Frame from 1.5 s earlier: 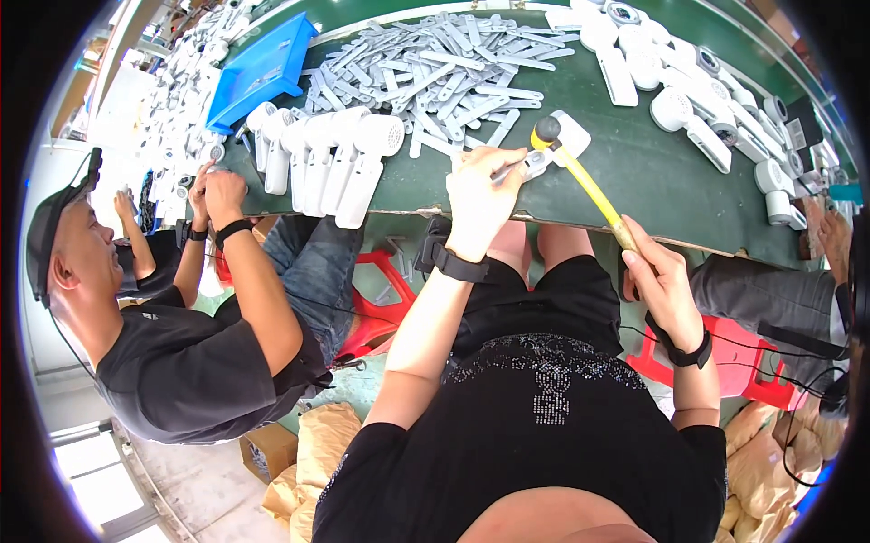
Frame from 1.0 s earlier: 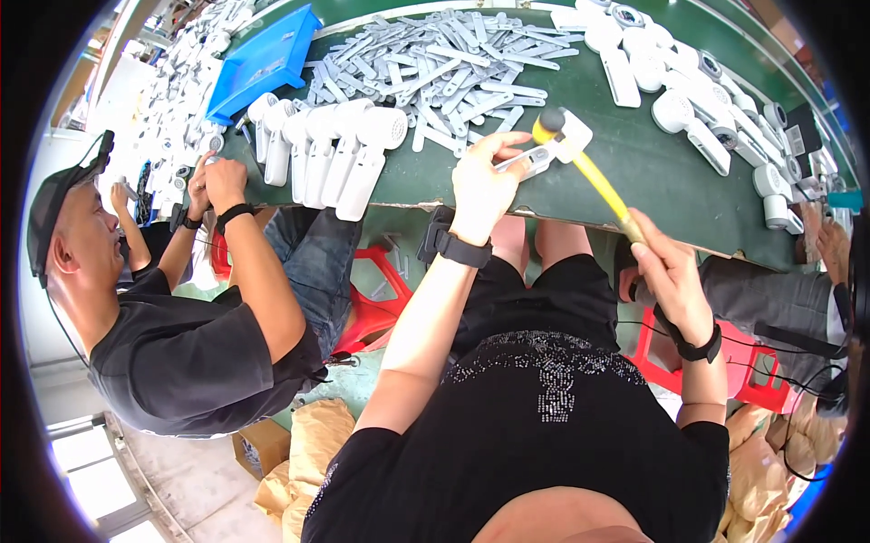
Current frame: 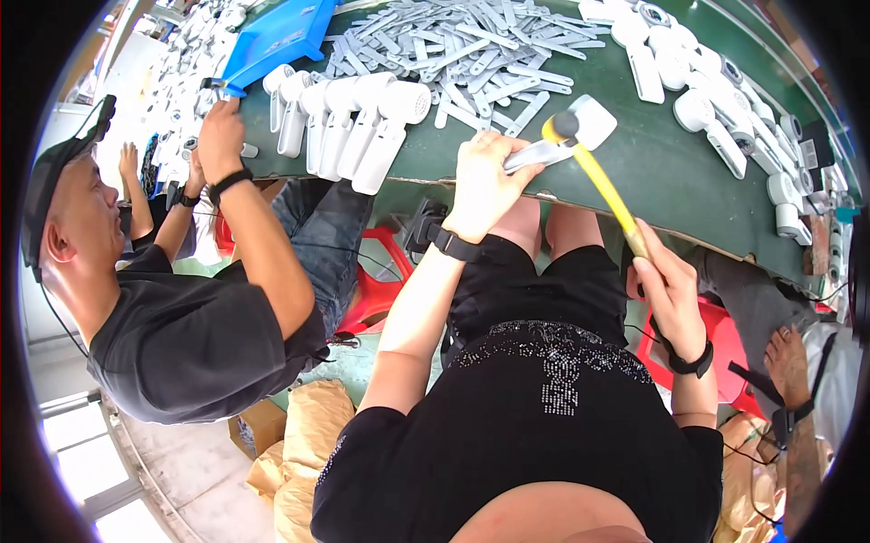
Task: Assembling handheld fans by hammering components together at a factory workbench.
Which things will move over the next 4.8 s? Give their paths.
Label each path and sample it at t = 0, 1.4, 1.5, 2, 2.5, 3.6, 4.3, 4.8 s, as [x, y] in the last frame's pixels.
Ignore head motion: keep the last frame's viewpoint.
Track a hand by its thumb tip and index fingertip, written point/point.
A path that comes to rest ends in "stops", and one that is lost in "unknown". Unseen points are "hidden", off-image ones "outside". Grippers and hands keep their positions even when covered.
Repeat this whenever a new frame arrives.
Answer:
yellow mallet: [593, 167] [594, 165] [585, 167] [645, 144] [635, 144] [764, 176] [769, 160] [736, 176]
white handheld fan: [564, 138] [565, 129] [567, 126] [365, 31] [323, 43] [329, 42] stops
white handheld fan: hidden hidden hidden hidden hidden [734, 132] [701, 125] [686, 128]
white handheld fan: hidden hidden hidden hidden hidden [782, 206] [762, 202] [755, 221]
left hand: [539, 168]/[527, 149] [535, 163]/[524, 140] [542, 153]/[536, 125] [353, 64]/[340, 46] [339, 46]/[330, 38] [686, 80]/[682, 71] [709, 145]/[715, 141] [669, 160]/[670, 160]
right hand: [639, 261]/[638, 223] [633, 254]/[632, 216] [629, 250]/[627, 214] [657, 241]/[657, 204] [651, 231]/[651, 198] [738, 240]/[746, 219] [774, 215]/[786, 206] [743, 238]/[752, 240]

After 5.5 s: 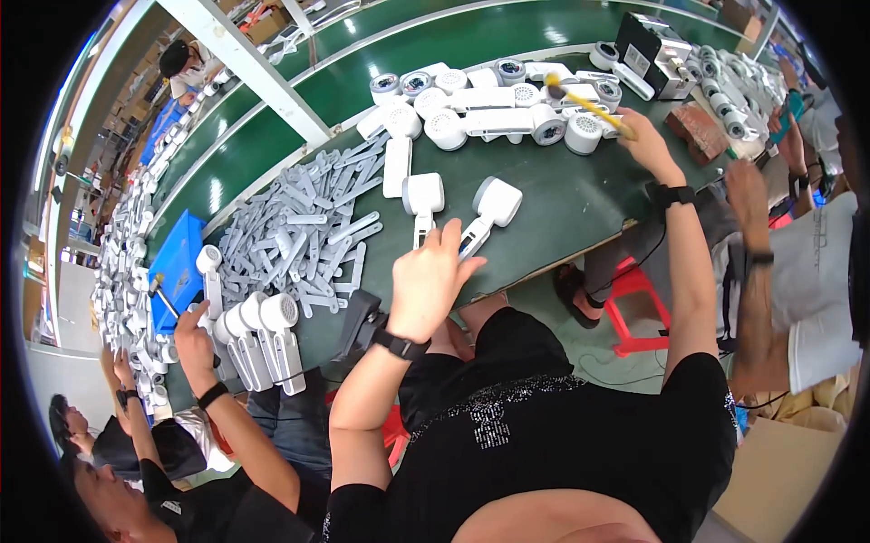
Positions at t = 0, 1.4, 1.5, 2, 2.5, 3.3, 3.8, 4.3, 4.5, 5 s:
yellow mallet: [585, 103] [452, 195] [458, 194] [447, 208] [444, 218] [487, 252] [446, 237] [420, 244] [421, 245] [415, 236]
white handheld fan: [424, 210] [393, 224] [386, 227] [386, 227] [386, 227] [380, 248] stops
white handheld fan: [487, 217] [422, 238] stops
white handheld fan: [600, 130] [469, 236] [457, 236] stops
grey plastic cover strip: hidden hidden [376, 275] [406, 302] [373, 249] [374, 268] stops
left hand: [468, 255]/[451, 233] [418, 269]/[390, 259] [394, 267]/[374, 268] [366, 251]/[398, 263] [377, 271]/[381, 265] [371, 276]/[358, 265] [375, 273]/[361, 261] [378, 274]/[370, 255] stops
right hand: [620, 137]/[617, 118] [477, 251]/[486, 256] [481, 256]/[485, 260] [429, 316]/[423, 272] [447, 311]/[444, 299] [522, 325]/[510, 308] [505, 309]/[493, 276] [489, 287]/[471, 255] stops

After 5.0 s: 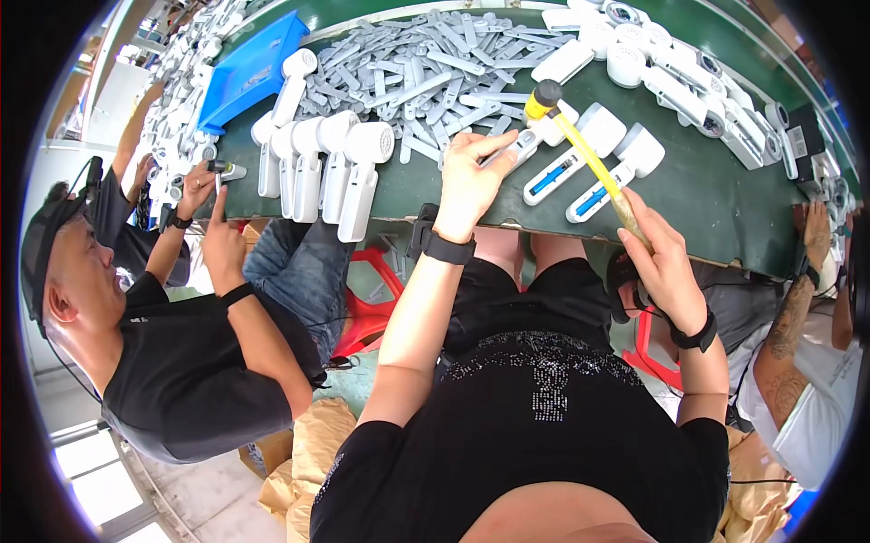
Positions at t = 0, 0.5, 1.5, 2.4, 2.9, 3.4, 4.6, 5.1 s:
yellow mallet: [579, 144] [578, 138] [543, 188] [533, 198] [549, 185] [547, 183] [643, 163] [656, 173]
white handheld fan: [533, 137] [534, 137] [530, 142] [526, 144] [525, 145] [530, 139] [325, 78] [325, 78]
grey plastic cover strip: [513, 149] [514, 151] [503, 169] [495, 175] [498, 168] [504, 164] hidden hidden
left hand: [513, 155]/[512, 131] [517, 154]/[515, 132] [506, 182]/[489, 163] [505, 188]/[482, 175] [506, 186]/[485, 171] [506, 179]/[491, 157] [451, 102]/[467, 92] [571, 165]/[556, 131]
right hand: [625, 235]/[623, 193] [632, 229]/[627, 185] [606, 265]/[603, 218] [583, 283]/[574, 239] [596, 276]/[595, 230] [600, 268]/[599, 226] [643, 267]/[654, 227] [650, 273]/[660, 234]

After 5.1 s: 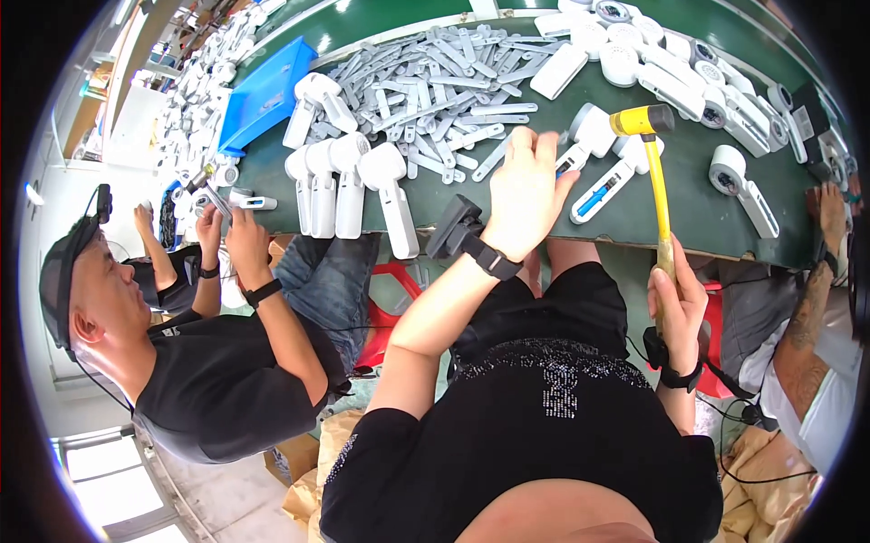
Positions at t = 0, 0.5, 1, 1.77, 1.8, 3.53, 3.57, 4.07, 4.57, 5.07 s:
yellow mallet: [657, 170] [647, 175] [636, 180] [596, 173] [597, 170] [588, 182] [577, 197] [541, 203] [540, 218] [579, 185]
white handheld fan: [579, 149] [557, 154] [558, 153] [562, 154] [562, 153] [563, 153] [563, 153] [563, 151] [563, 155] [564, 147]
grey plastic cover strip: hidden [540, 158] [546, 161] [540, 166] [540, 164] [534, 171] [532, 173] [534, 170] [532, 174] [536, 168]
left hand: [571, 170]/[553, 137] [532, 168]/[532, 153] [537, 164]/[537, 152] [538, 167]/[537, 149] [538, 167]/[537, 149] [532, 188]/[516, 172] [531, 189]/[516, 172] [522, 195]/[486, 153] [522, 197]/[489, 156] [530, 182]/[525, 148]

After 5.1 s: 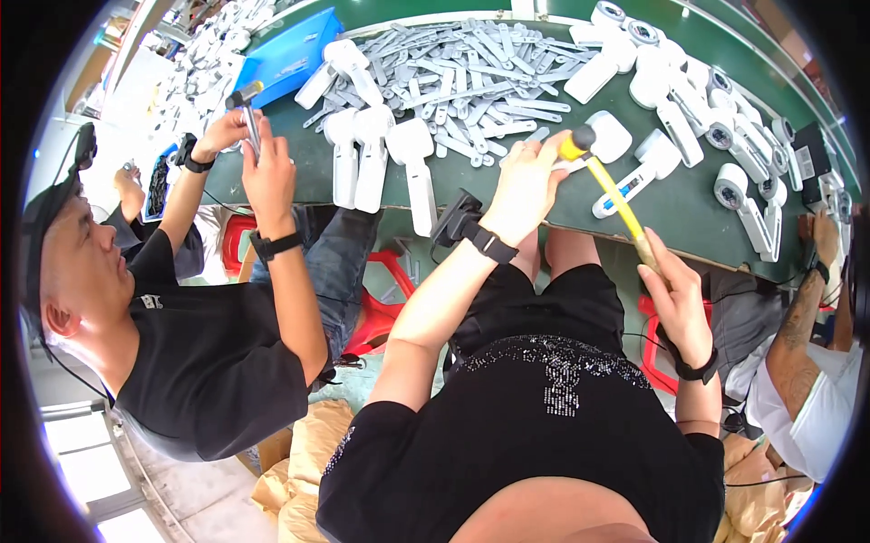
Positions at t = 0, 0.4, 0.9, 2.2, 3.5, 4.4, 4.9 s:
yellow mallet: [605, 182] [679, 176] [671, 190] [579, 152] [619, 147] [658, 155] [684, 190]
white handheld fan: [586, 148] [425, 54] [383, 56] stops
grey plastic cover strip: hidden hidden hidden hidden [477, 66] [563, 31] [596, 127]
left hand: [555, 174]/[555, 141] [415, 77]/[412, 51] [533, 111]/[535, 99] [447, 123]/[461, 116] [481, 62]/[478, 53] [574, 47]/[565, 37] [600, 144]/[596, 122]
right hand: [645, 271]/[648, 229] [677, 266]/[689, 231] [669, 277]/[679, 245] [608, 227]/[609, 194] [633, 229]/[634, 197] [655, 243]/[659, 212] [673, 275]/[680, 243]

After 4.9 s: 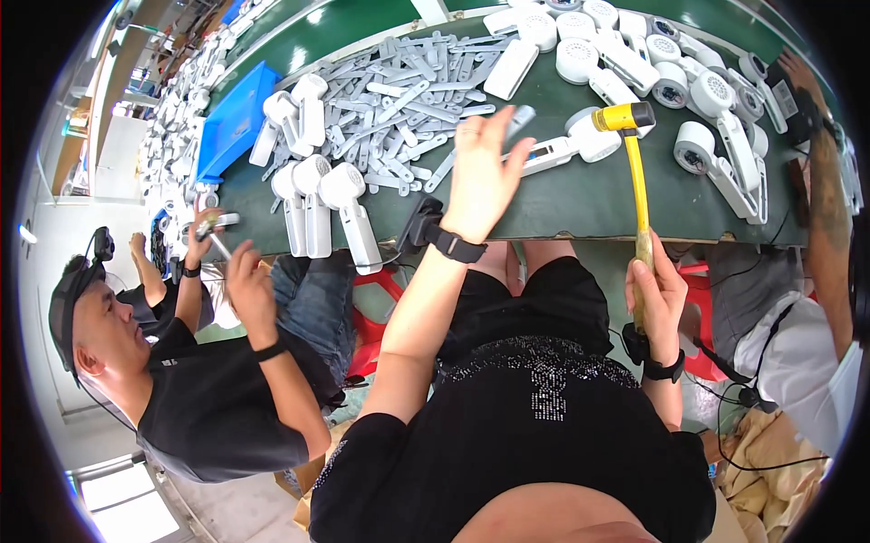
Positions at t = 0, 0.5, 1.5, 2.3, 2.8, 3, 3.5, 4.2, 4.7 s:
yellow mallet: [635, 166] [619, 158] [620, 168] [615, 172] [617, 169] [635, 157] [615, 171] [569, 187] [603, 181]
grey plastic cover strip: [515, 125] [524, 145] [559, 152] [557, 153] [562, 153] [548, 161] stops
left hand: [524, 141]/[515, 119] [521, 157]/[521, 136] [564, 163]/[565, 138] [563, 155]/[562, 143] [562, 153]/[559, 139] [544, 175]/[532, 150] [535, 182]/[522, 163] [537, 181]/[519, 166] [538, 173]/[524, 155]
right hand: [636, 264]/[642, 225] [625, 261]/[632, 222] [634, 262]/[638, 226] [662, 255]/[668, 212] [662, 253]/[665, 210] [664, 258]/[670, 214] [639, 276]/[643, 233] [611, 278]/[611, 235] [632, 269]/[637, 228]

